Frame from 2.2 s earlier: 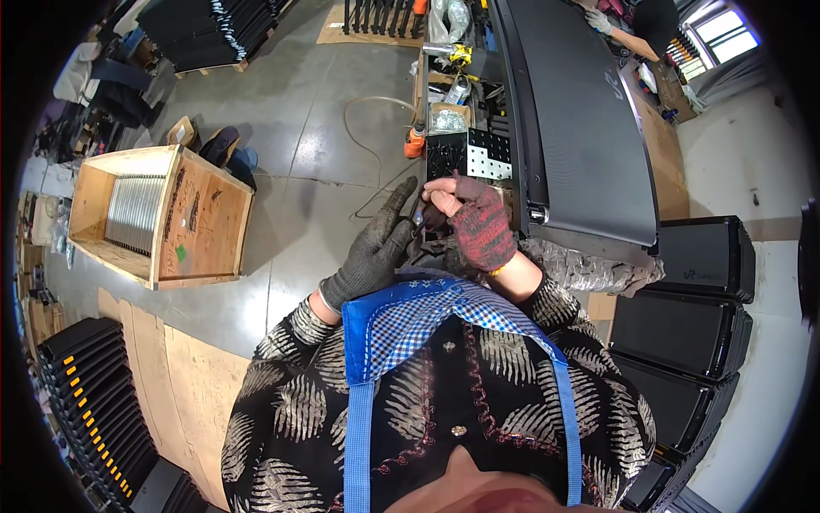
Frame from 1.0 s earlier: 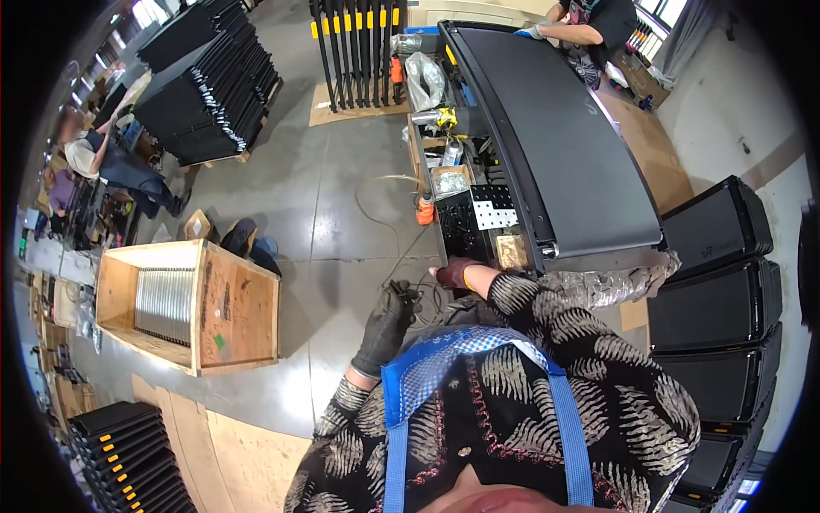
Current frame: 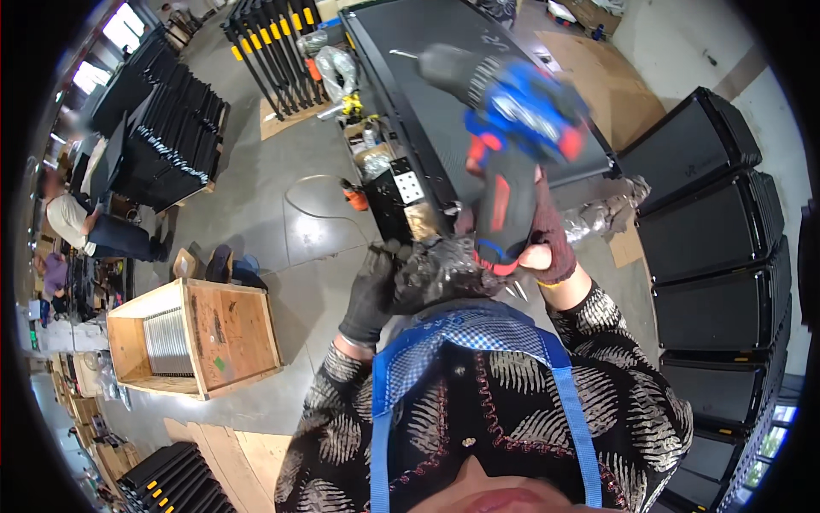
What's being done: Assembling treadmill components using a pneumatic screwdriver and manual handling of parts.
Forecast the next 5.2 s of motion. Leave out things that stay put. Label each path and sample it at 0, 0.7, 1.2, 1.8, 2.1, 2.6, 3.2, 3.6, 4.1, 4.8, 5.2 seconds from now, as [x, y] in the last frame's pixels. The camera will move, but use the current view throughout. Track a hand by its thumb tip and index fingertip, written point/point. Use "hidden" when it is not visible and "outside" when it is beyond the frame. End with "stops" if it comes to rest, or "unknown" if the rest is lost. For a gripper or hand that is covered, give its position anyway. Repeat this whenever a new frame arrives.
blue cordless drill: [510, 122] [574, 267] [590, 262] [615, 252] [611, 252] [623, 233] [621, 231] [614, 237] [612, 238] [615, 234] [618, 231]
long black bolt: [397, 268] [536, 200] [581, 184] [609, 193] [600, 190] [600, 178] [598, 177] [592, 180] hidden hidden hidden
left hand: [378, 255]/[395, 243] [533, 193]/[550, 198] [585, 183]/[594, 192] [614, 211]/[616, 201] [599, 210]/[608, 192] [590, 178]/[589, 162] [578, 176]/[588, 151] [579, 177]/[589, 153] [578, 177]/[586, 154] [580, 179]/[588, 155] [579, 177]/[591, 151]
right hand: [523, 242]/[514, 154] [566, 283]/[568, 261] [585, 275]/[588, 245] [607, 266]/[617, 247] [602, 266]/[610, 251] [615, 252]/[617, 237] [613, 248]/[615, 235] [604, 247]/[607, 242] [599, 248]/[609, 230] [602, 248]/[609, 232] [610, 241]/[628, 217]

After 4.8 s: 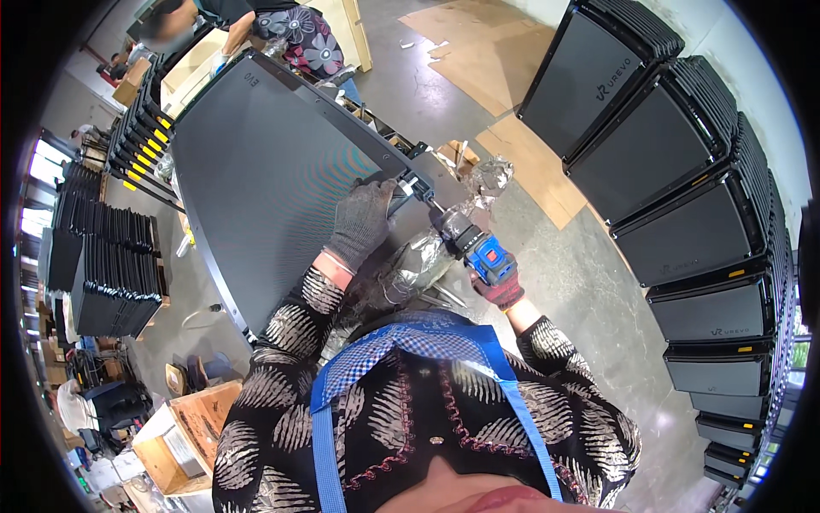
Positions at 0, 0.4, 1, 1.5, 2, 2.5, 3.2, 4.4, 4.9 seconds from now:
blue cordless drill: [478, 249] [477, 247] [477, 250] [480, 254] [477, 250] [472, 238] [406, 366] [348, 388] [353, 394]
long black bolt: hidden hidden hidden hidden hidden hidden [308, 341] [283, 328] [294, 330]
left hand: [393, 216]/[389, 183] [390, 216]/[390, 177] [390, 213]/[393, 176] [393, 213]/[395, 179] [393, 213]/[397, 177] [396, 238]/[391, 211] [325, 352]/[328, 339] [266, 357]/[269, 328] [262, 314]/[291, 314]
right hand: [466, 273]/[466, 252] [471, 263]/[487, 222] [468, 262]/[478, 229] [473, 278]/[475, 258] [472, 275]/[473, 256] [458, 260]/[461, 249] [398, 386]/[398, 373] [346, 408]/[344, 386] [341, 401]/[350, 386]

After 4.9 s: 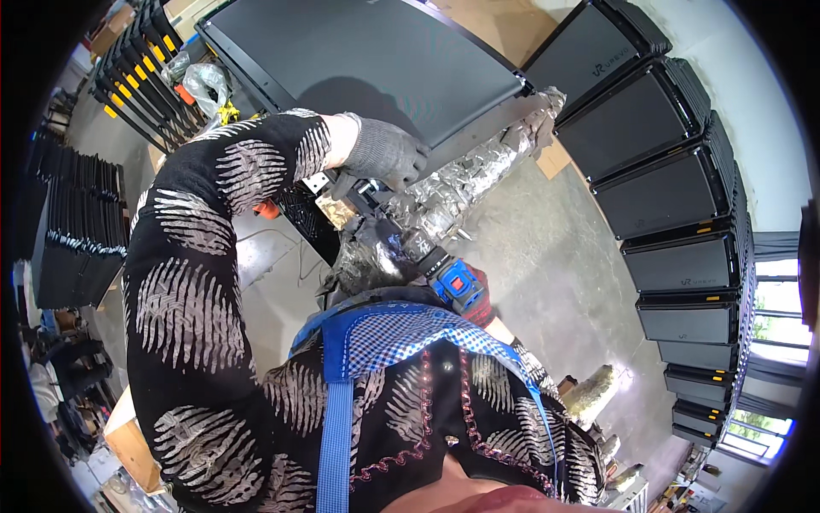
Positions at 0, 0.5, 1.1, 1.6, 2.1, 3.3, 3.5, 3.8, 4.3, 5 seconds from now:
blue cordless drill: [446, 276] [440, 274] [437, 269] [452, 252] [557, 152] [540, 149] [539, 165] [473, 229] [316, 244] hidden
left hand: [349, 179]/[393, 176] [341, 191]/[393, 180] [348, 191]/[396, 181] [355, 215]/[412, 178] [416, 197]/[391, 152] [389, 185]/[377, 161] [396, 183]/[383, 157] [299, 191]/[296, 173] [327, 431]/[331, 440] [204, 355]/[206, 355]
right hand: [432, 286]/[441, 269] [423, 282]/[430, 259] [419, 276]/[425, 248] [467, 247]/[461, 223] [541, 162]/[544, 152] [540, 161]/[539, 149] [533, 186]/[531, 177] [471, 247]/[466, 237] [322, 248]/[308, 237] [357, 238]/[361, 240]

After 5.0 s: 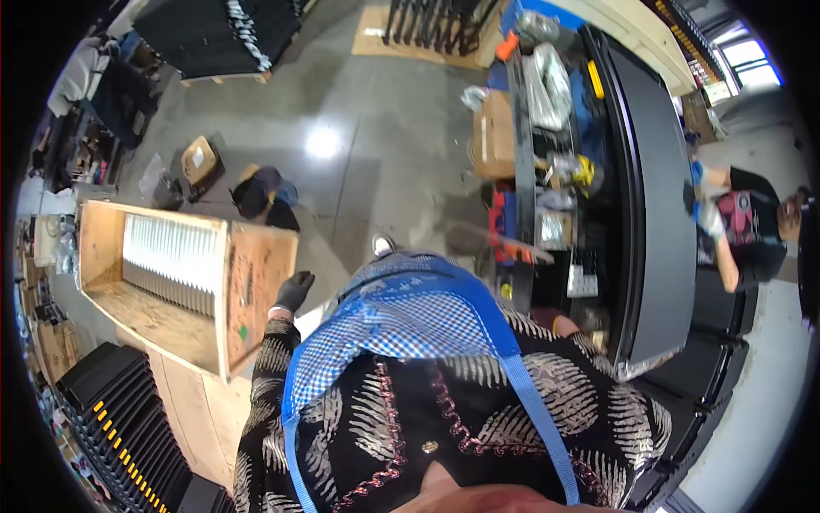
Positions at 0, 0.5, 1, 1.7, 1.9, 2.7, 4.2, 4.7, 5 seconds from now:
black metal treadmill frame: [391, 21] [391, 21] [391, 21] outside outside outside outside [533, 4] [624, 89]
left hand: [310, 276]/[306, 272] [290, 225]/[289, 229] [279, 88]/[277, 94] [265, 77]/[263, 81] [276, 35]/[275, 40] outside outside outside outside
right hand: [531, 317]/[528, 318] [466, 64]/[465, 56] [375, 4]/outside outside outside outside outside [609, 112]/[595, 102] [623, 222]/[617, 209]

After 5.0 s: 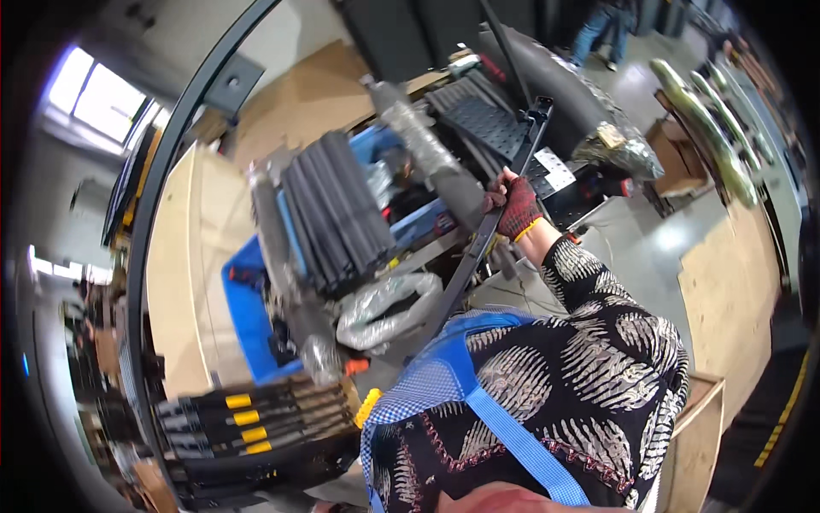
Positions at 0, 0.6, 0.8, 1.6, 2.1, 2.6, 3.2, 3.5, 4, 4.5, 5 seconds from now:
black metal treadmill frame: [320, 224] [422, 187] [428, 193] [428, 200] [408, 162] stops
perforated black pad sheet with white backing: [551, 173] [551, 173] [551, 173] [551, 170] [469, 179] [346, 312] [333, 351] [331, 359] [329, 377] [344, 361] [425, 287]
left hand: [251, 482]/[249, 476] [239, 245]/[241, 250] [253, 240]/[248, 242] [242, 264]/[232, 268] [350, 277]/[351, 254] [368, 334]/[359, 316] [365, 365]/[354, 348] [358, 378]/[342, 364] [358, 394]/[342, 382] [369, 378]/[335, 363] [452, 320]/[408, 286]
right hand: [506, 166]/[505, 180] [575, 146]/[575, 156] [571, 141]/[571, 153] [565, 184]/[563, 183] [528, 184]/[499, 169] [386, 285]/[373, 264] [349, 341]/[347, 334] [316, 265]/[317, 260] [325, 253]/[329, 253] [335, 338]/[330, 333] [429, 288]/[428, 276]

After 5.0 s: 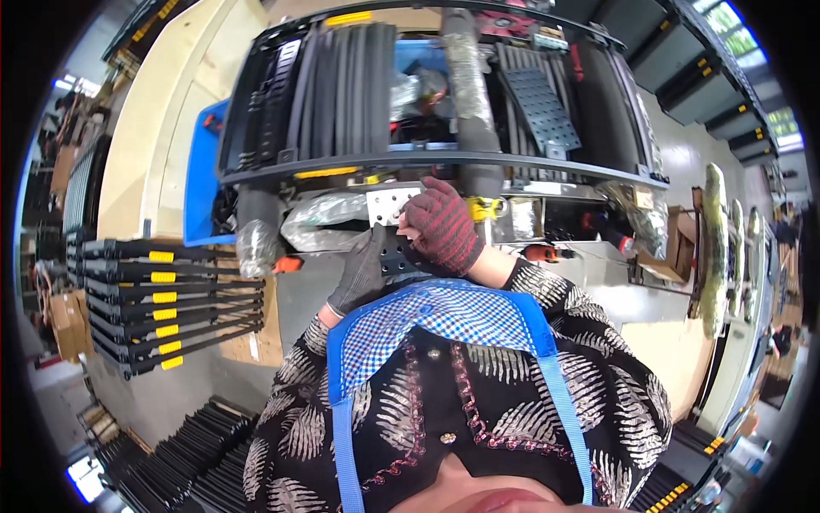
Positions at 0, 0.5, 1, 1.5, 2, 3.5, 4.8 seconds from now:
perforated black pad sheet with white backing: [400, 228] [467, 214] [479, 231] [481, 216] [493, 206] [492, 218] [528, 197]
left hand: [406, 269]/[381, 215] [479, 248]/[470, 201] [501, 250]/[487, 232] [496, 232]/[486, 216] [513, 228]/[510, 208] [512, 237]/[506, 213] [363, 391]/[355, 377]
right hand: [402, 229]/[407, 218] [520, 191]/[527, 186] [550, 146]/[549, 143] [538, 173]/[542, 164] [512, 236]/[522, 228] [623, 182]/[623, 178] [560, 185]/[559, 178]

